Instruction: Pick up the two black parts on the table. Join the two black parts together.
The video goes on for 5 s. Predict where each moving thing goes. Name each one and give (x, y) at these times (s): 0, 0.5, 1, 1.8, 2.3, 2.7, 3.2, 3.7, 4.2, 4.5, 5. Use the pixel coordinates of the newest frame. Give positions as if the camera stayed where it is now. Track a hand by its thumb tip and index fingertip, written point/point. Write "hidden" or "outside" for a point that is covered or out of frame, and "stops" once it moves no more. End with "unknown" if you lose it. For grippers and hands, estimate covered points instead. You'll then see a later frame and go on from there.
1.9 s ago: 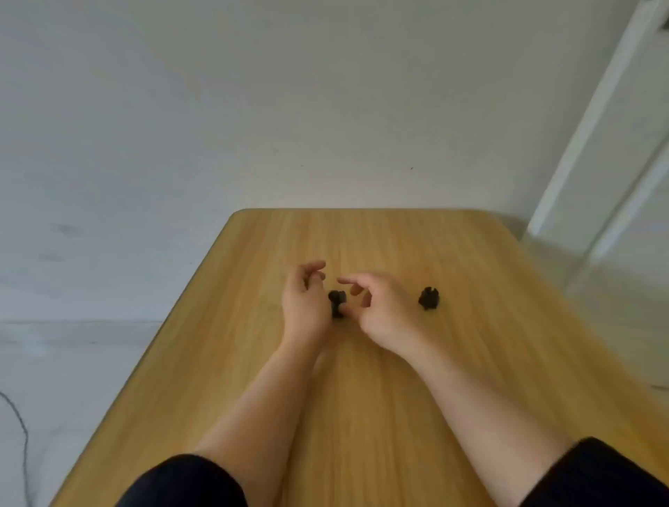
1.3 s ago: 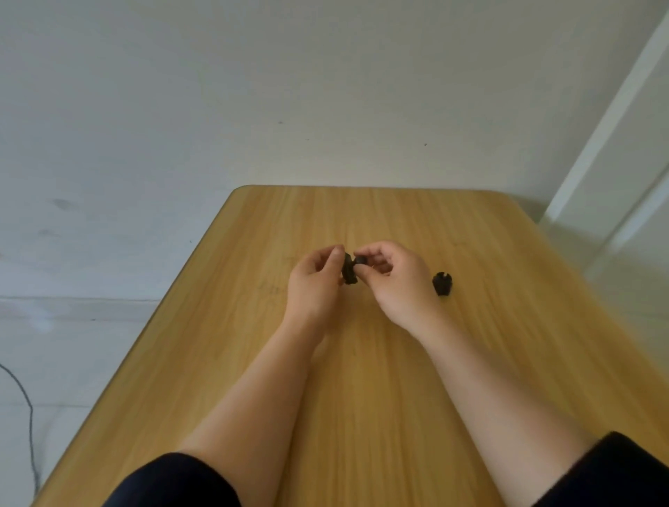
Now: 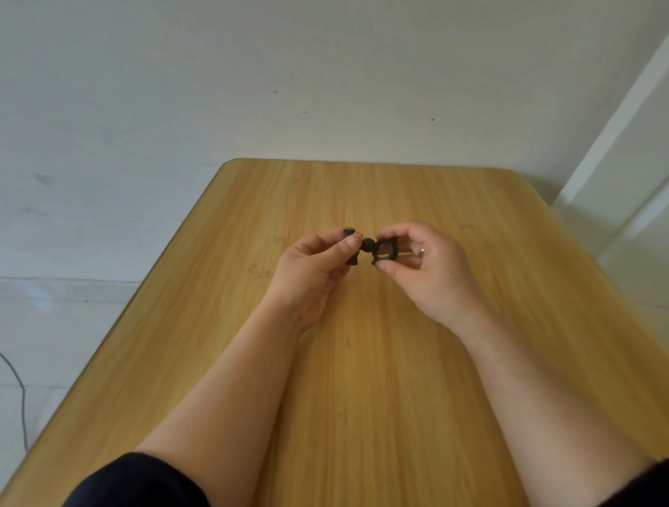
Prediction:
black ball-joint mount with collar: (366, 248) (363, 244) (368, 245) (368, 246) (365, 244) (371, 248) (372, 253) (379, 264) (379, 265) (377, 262) (373, 258)
black socket cap: hidden hidden hidden (445, 270) (415, 249) (405, 246) (403, 249) (408, 260) (407, 263) (400, 261) (395, 255)
left hand: (358, 242)/(357, 235) (361, 247)/(360, 233) (363, 248)/(368, 247) (366, 248)/(365, 234) (364, 247)/(365, 234) (369, 253)/(368, 237) (371, 258)/(368, 246) (378, 271)/(366, 256) (380, 272)/(366, 259) (380, 266)/(369, 256) (373, 256)/(372, 250)
right hand: (374, 263)/(376, 235) (370, 251)/(372, 223) (364, 256)/(375, 231) (425, 279)/(451, 250) (407, 250)/(398, 220) (399, 251)/(398, 232) (394, 262)/(395, 235) (397, 265)/(402, 246) (397, 266)/(403, 250) (389, 263)/(395, 248) (391, 253)/(391, 244)

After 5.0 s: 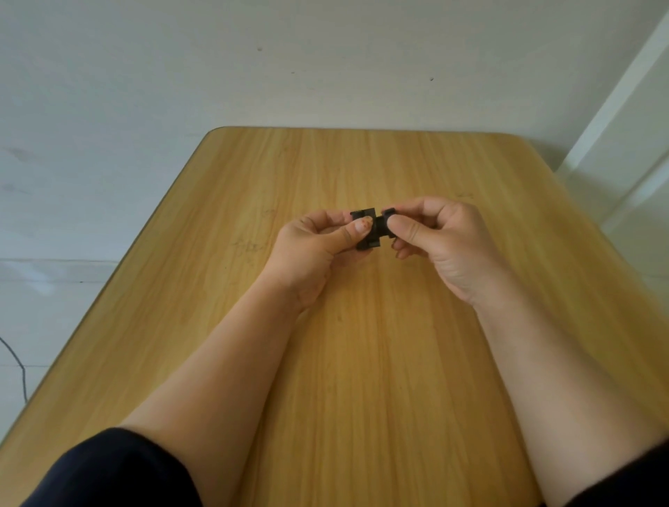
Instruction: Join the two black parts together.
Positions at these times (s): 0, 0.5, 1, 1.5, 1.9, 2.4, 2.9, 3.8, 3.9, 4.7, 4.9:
black ball-joint mount with collar: (365, 228) (363, 230) (366, 226) (363, 230) (362, 228) (364, 227) (361, 227) (363, 223) (364, 223) (360, 221) (353, 215)
black socket cap: (388, 223) (386, 224) (389, 227) (387, 229) (386, 227) (388, 222) (384, 222) (383, 229) (385, 233) (385, 225) (377, 212)
left hand: (365, 225)/(365, 220) (370, 235)/(379, 230) (383, 245)/(380, 219) (374, 235)/(382, 227) (369, 238)/(373, 218) (364, 223)/(380, 218) (366, 230)/(370, 222) (371, 238)/(367, 207) (373, 242)/(370, 209) (367, 232)/(370, 215) (359, 221)/(364, 214)
right hand: (385, 222)/(385, 212) (384, 217)/(377, 210) (386, 207)/(388, 225) (387, 218)/(377, 215) (379, 234)/(375, 214) (383, 230)/(377, 211) (380, 234)/(379, 210) (379, 222)/(380, 222) (383, 222)/(383, 228) (388, 195)/(380, 231) (372, 216)/(372, 202)

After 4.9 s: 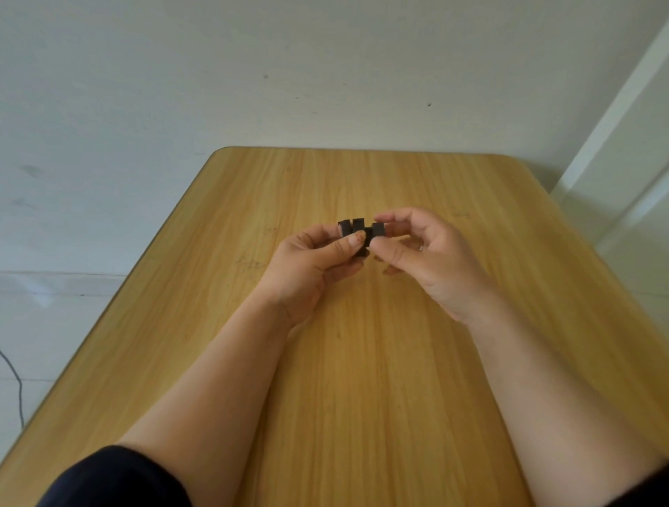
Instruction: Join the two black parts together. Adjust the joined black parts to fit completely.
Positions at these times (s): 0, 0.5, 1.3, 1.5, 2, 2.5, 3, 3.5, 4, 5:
black ball-joint mount with collar: (353, 235) (364, 243) (353, 232) (355, 233) (362, 240) (360, 236) (359, 235) (369, 244) (354, 233) (354, 232)
black socket cap: (376, 233) (387, 244) (376, 233) (377, 236) (386, 244) (384, 239) (382, 235) (393, 249) (377, 233) (376, 233)
left hand: (359, 242)/(364, 235) (371, 254)/(371, 236) (358, 238)/(365, 227) (359, 238)/(366, 224) (370, 251)/(375, 233) (369, 248)/(373, 230) (367, 248)/(371, 226) (377, 263)/(380, 236) (359, 239)/(369, 227) (359, 239)/(367, 226)
right hand: (371, 237)/(372, 223) (388, 220)/(383, 251) (371, 246)/(375, 214) (374, 243)/(375, 222) (387, 223)/(382, 240) (396, 211)/(383, 223) (379, 232)/(377, 220) (393, 221)/(391, 244) (370, 248)/(370, 217) (396, 228)/(389, 203)

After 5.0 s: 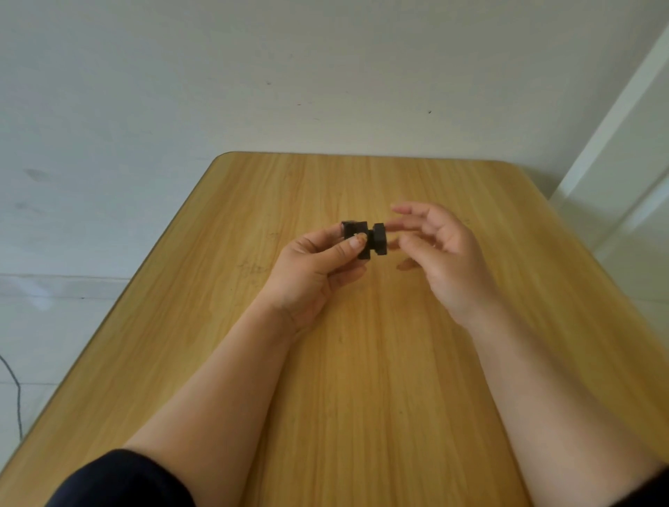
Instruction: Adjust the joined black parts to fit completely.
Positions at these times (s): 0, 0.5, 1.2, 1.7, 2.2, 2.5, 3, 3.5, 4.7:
black ball-joint mount with collar: (356, 237) (354, 239) (371, 248) (355, 236) (368, 242) (373, 248) (354, 240) (367, 245) (369, 245)
black socket cap: (378, 238) (377, 240) (395, 253) (378, 235) (391, 248) (398, 252) (377, 240) (391, 249) (394, 250)
left hand: (361, 245)/(369, 232) (359, 245)/(366, 231) (381, 266)/(384, 238) (361, 246)/(368, 228) (375, 258)/(377, 231) (380, 265)/(384, 241) (357, 246)/(367, 232) (375, 259)/(379, 235) (379, 261)/(381, 234)
right hand: (398, 234)/(391, 209) (377, 244)/(374, 218) (396, 233)/(386, 249) (373, 247)/(373, 221) (393, 224)/(385, 250) (396, 225)/(388, 257) (374, 251)/(372, 223) (391, 228)/(387, 251) (393, 224)/(390, 251)

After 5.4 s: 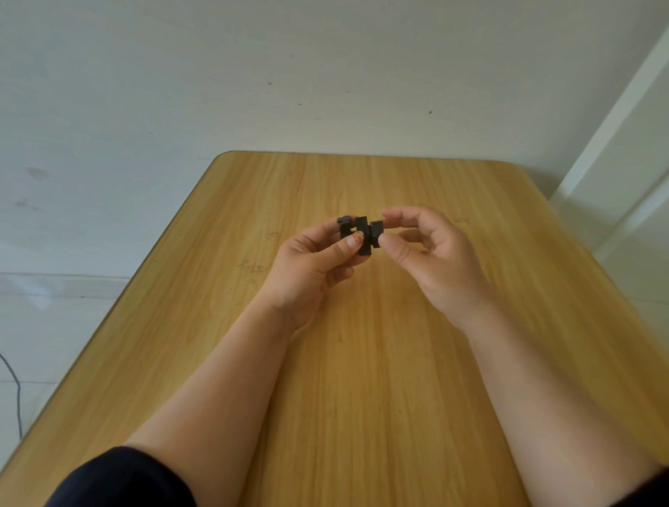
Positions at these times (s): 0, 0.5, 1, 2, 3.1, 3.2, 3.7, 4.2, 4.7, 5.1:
black ball-joint mount with collar: (354, 233) (358, 236) (365, 241) (359, 239) (358, 243) (358, 244) (367, 246) (370, 251) (372, 247) (369, 241)
black socket cap: (376, 233) (380, 237) (389, 245) (381, 240) (380, 243) (380, 243) (390, 250) (392, 256) (395, 251) (392, 238)
left hand: (358, 241)/(364, 222) (363, 247)/(365, 225) (374, 253)/(376, 226) (361, 248)/(368, 227) (363, 254)/(370, 233) (364, 255)/(369, 234) (377, 259)/(380, 235) (375, 262)/(382, 240) (379, 260)/(383, 236) (377, 250)/(383, 231)
right hand: (380, 232)/(380, 213) (382, 234)/(380, 220) (389, 228)/(385, 241) (376, 246)/(374, 220) (375, 252)/(373, 226) (375, 250)/(375, 225) (385, 231)/(382, 245) (386, 229)/(394, 249) (396, 221)/(384, 247) (376, 253)/(377, 229)

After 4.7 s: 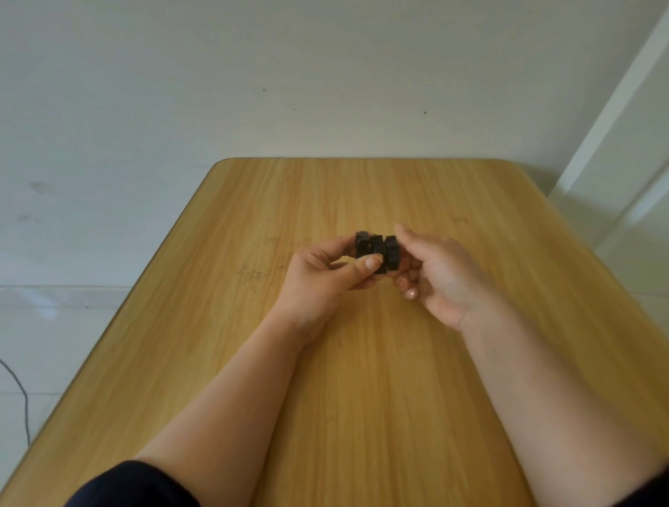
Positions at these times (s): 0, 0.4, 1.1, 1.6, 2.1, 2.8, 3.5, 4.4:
black ball-joint mount with collar: (369, 250) (365, 244) (365, 243) (360, 245) (368, 245) (365, 252) (367, 258) (358, 258)
black socket cap: (392, 253) (388, 241) (388, 236) (384, 235) (389, 240) (385, 244) (380, 244) (375, 250)
left hand: (376, 262)/(380, 238) (373, 253)/(379, 234) (368, 250)/(377, 247) (362, 251)/(377, 254) (374, 266)/(374, 243) (374, 268)/(376, 254) (370, 245)/(368, 238) (380, 263)/(376, 241)
right hand: (392, 223)/(380, 249) (372, 256)/(372, 231) (374, 249)/(371, 226) (371, 249)/(367, 225) (381, 238)/(374, 229) (378, 241)/(370, 230) (376, 240)/(373, 228) (374, 240)/(370, 241)

